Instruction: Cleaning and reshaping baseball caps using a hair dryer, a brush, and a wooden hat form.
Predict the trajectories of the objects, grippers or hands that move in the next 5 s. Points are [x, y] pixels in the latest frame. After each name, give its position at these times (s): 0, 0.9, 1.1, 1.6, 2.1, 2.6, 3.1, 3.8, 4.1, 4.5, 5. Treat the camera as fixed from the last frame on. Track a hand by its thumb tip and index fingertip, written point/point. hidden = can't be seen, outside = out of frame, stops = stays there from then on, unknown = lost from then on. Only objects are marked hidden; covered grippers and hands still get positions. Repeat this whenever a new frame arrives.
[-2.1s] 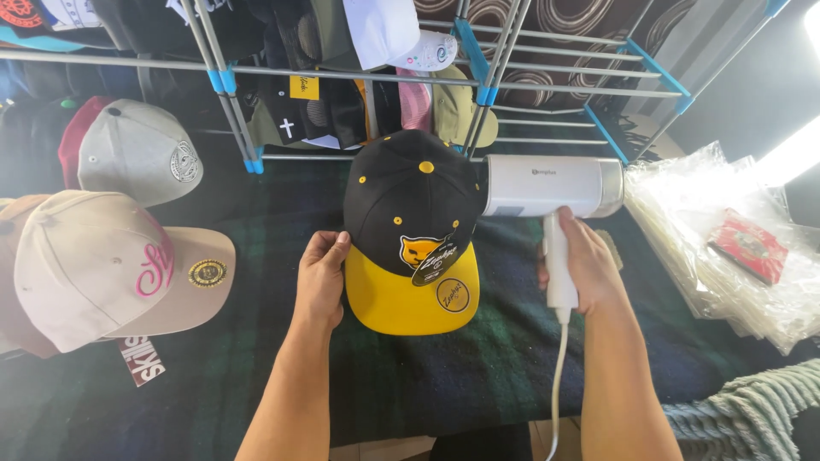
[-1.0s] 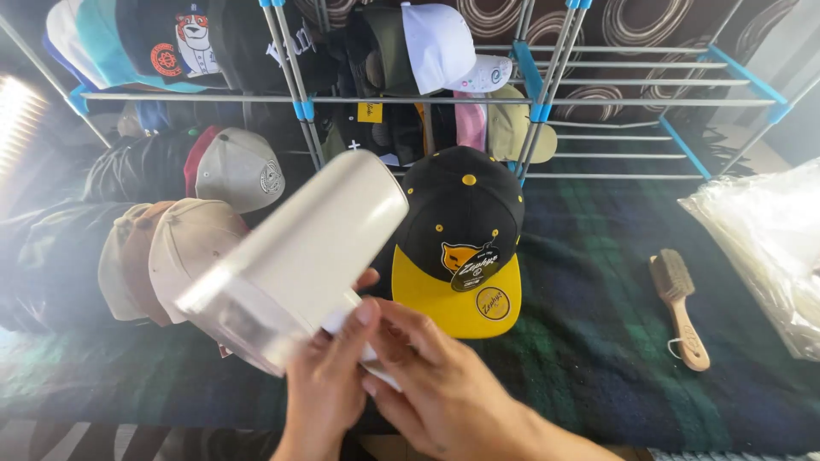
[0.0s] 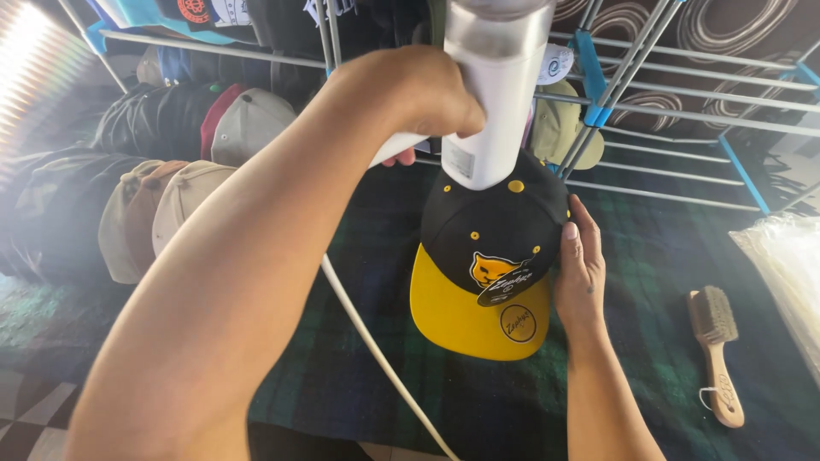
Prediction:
white hair dryer: [487, 92] [364, 212] [356, 216] [368, 231] [367, 195] [375, 140] [323, 234] [648, 283] [642, 275] [615, 282] [640, 284]
wooden brush: [717, 352] [717, 352] [717, 352] [717, 352] [717, 352] [717, 352] [717, 352] [731, 361] [798, 351] [683, 306] [454, 298]
left hand: [449, 132]/[419, 103] [370, 239]/[362, 254] [365, 250]/[355, 260] [380, 262]/[375, 273] [397, 260]/[374, 296] [386, 191]/[367, 199] [359, 275]/[354, 320] [679, 315]/[662, 318] [659, 287]/[647, 309] [648, 393]/[636, 384] [373, 324]/[436, 304]
right hand: [553, 224]/[557, 196] [583, 236]/[582, 198] [576, 235]/[572, 196] [583, 227]/[579, 193] [576, 233]/[572, 198] [576, 232]/[573, 198] [577, 233]/[574, 211] [730, 386]/[739, 365] [800, 392]/[800, 372] [709, 357]/[697, 358] [507, 330]/[489, 298]

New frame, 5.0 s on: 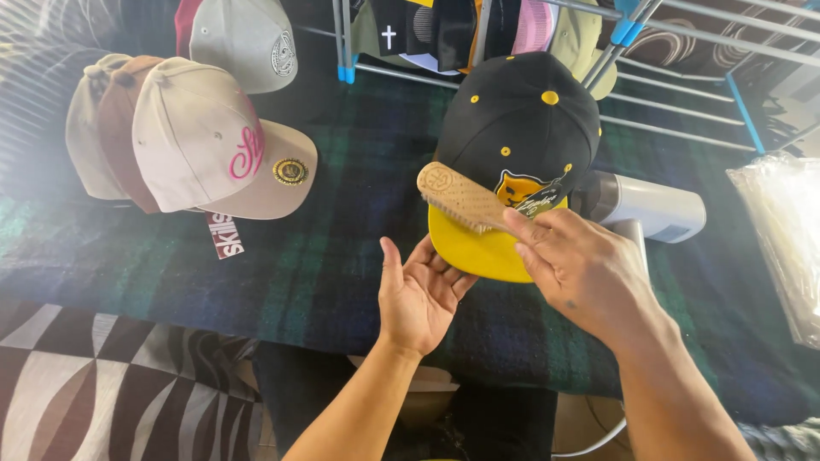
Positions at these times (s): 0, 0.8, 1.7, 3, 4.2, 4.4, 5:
wooden brush: [479, 209] [459, 288] [483, 227] [615, 251] [621, 143] [589, 181] [619, 102]
left hand: [385, 240]/[449, 223] [367, 243]/[461, 229] [360, 251]/[448, 227] [435, 254]/[442, 232] [449, 253]/[453, 231] stops
right hand: [525, 245]/[510, 213] [513, 320]/[486, 288] [528, 267]/[510, 246] [618, 294]/[626, 268] [601, 212]/[620, 173] [593, 207]/[582, 194] [619, 167]/[624, 129]

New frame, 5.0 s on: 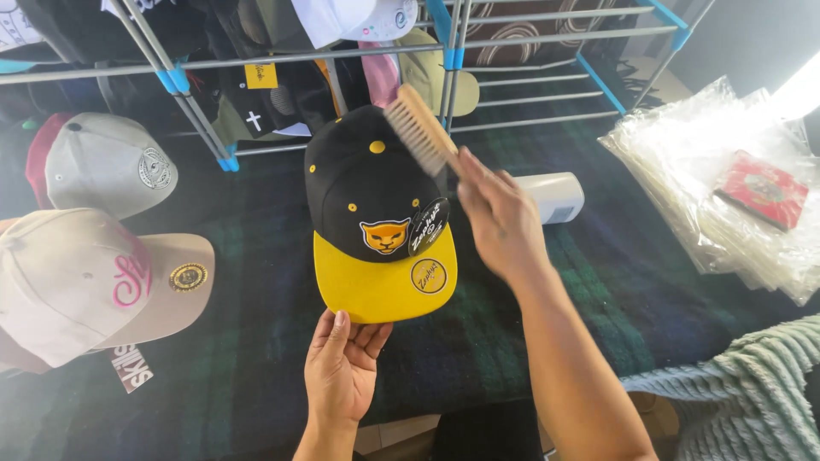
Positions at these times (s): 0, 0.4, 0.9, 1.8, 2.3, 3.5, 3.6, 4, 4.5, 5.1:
black baseball cap with yellow brim: [381, 213] [380, 214] [379, 214] [379, 213] [373, 216] [365, 223] [365, 224] [334, 228] [334, 228] [366, 220]
wooden brush: [428, 138] [447, 143] [443, 124] [469, 144] [352, 296] [308, 199] [328, 155] [247, 276] [348, 129] [298, 237]
left hand: [343, 313]/[348, 289] [343, 312]/[348, 290] [343, 311]/[349, 290] [343, 311]/[349, 290] [344, 313]/[347, 299] [345, 314]/[351, 291] [347, 313]/[353, 290] [306, 327]/[306, 286] [328, 156]/[333, 128] [288, 246]/[294, 238]
right hand: [466, 186]/[461, 150] [487, 193]/[480, 159] [479, 165]/[469, 142] [493, 200]/[496, 165] [410, 319]/[387, 292] [366, 225]/[339, 193] [371, 193]/[358, 153] [316, 315]/[315, 296] [420, 257]/[424, 234] [450, 237]/[455, 224]

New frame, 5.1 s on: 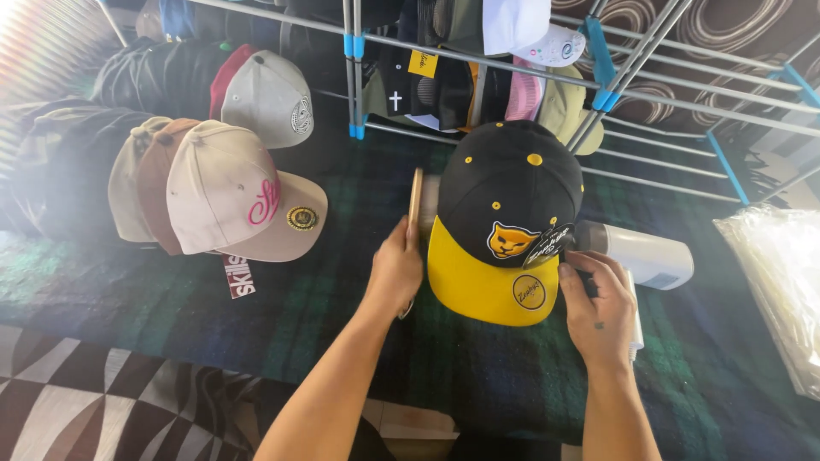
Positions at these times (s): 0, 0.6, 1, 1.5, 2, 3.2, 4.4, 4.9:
wooden brush: [418, 218] [415, 194] [413, 196] [478, 263] [476, 259] [468, 272] [572, 246] [616, 219]
left hand: [411, 223]/[410, 217] [415, 202]/[409, 193] [396, 203]/[389, 204] [500, 309]/[485, 296] [445, 291]/[449, 265] [381, 292]/[444, 269] [454, 295]/[458, 274] [459, 292]/[463, 270]
right hand: [565, 265]/[571, 254] [568, 275]/[576, 264] [576, 275]/[582, 268] [482, 324]/[480, 276] [543, 309]/[512, 271] [502, 308]/[487, 282] [583, 299]/[600, 268] [619, 258]/[614, 233]

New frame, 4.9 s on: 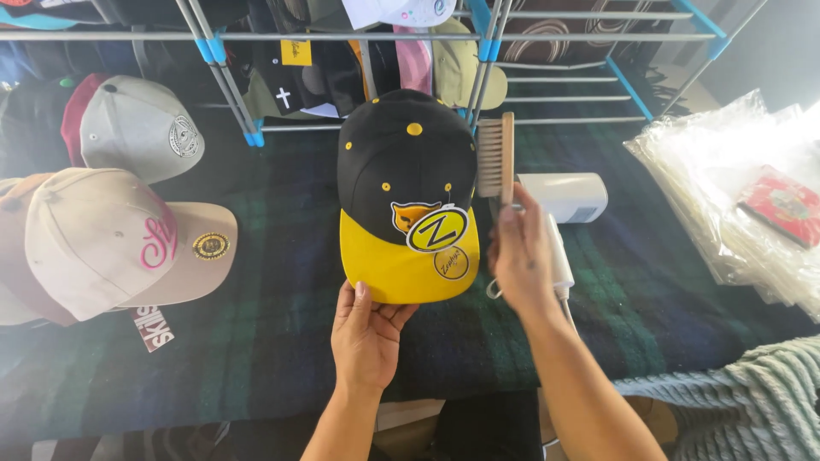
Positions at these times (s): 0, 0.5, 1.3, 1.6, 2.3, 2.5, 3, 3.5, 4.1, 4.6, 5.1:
black baseball cap with yellow brim: [407, 196] [406, 199] [373, 188] [410, 220] [410, 137] [409, 147] [402, 154] stops
wooden brush: [501, 170] [504, 196] [714, 112] [568, 65] [483, 51] [482, 71] [520, 107] [510, 157] [474, 142] [449, 144] [370, 262]
left hand: [365, 284]/[371, 259] [370, 285]/[368, 260] [224, 20]/[236, 36] [456, 62]/[472, 47] [331, 105]/[330, 101] [342, 125]/[335, 112] [354, 187]/[321, 156] [389, 218]/[333, 159] [378, 231]/[331, 187] [325, 225]/[327, 201] [269, 221]/[292, 204]
right hand: [509, 208]/[507, 184] [502, 218]/[497, 212] [619, 166]/[640, 161] [483, 163]/[514, 151] [457, 93]/[467, 93] [454, 104]/[461, 102] [480, 153]/[495, 154] [461, 205]/[490, 209] [501, 179]/[510, 163] [477, 184]/[490, 154] [416, 292]/[393, 250]

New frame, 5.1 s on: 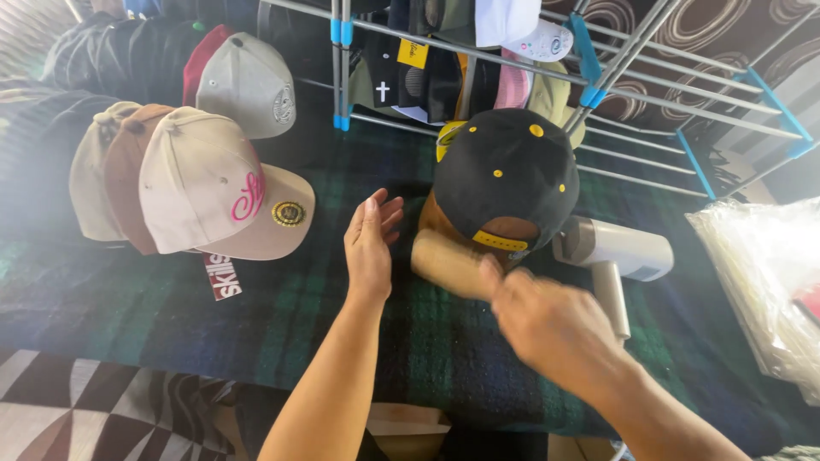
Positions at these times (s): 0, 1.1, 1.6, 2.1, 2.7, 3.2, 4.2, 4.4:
wooden brush: [460, 268] [471, 158] [533, 184] [569, 235] [586, 227] [592, 124] [636, 284] [672, 309]
left hand: [369, 203]/[386, 192] [320, 206]/[343, 194] [373, 210]/[384, 193] [382, 208]/[393, 196] [437, 231]/[428, 197] [454, 238]/[449, 206] [440, 228]/[441, 216] [417, 223]/[423, 215]
right hand: [501, 308]/[487, 262] [519, 204]/[506, 163] [539, 243]/[561, 197] [558, 284]/[581, 253] [604, 240]/[599, 228] [611, 160]/[601, 151] [648, 321]/[645, 307] [679, 337]/[682, 319]

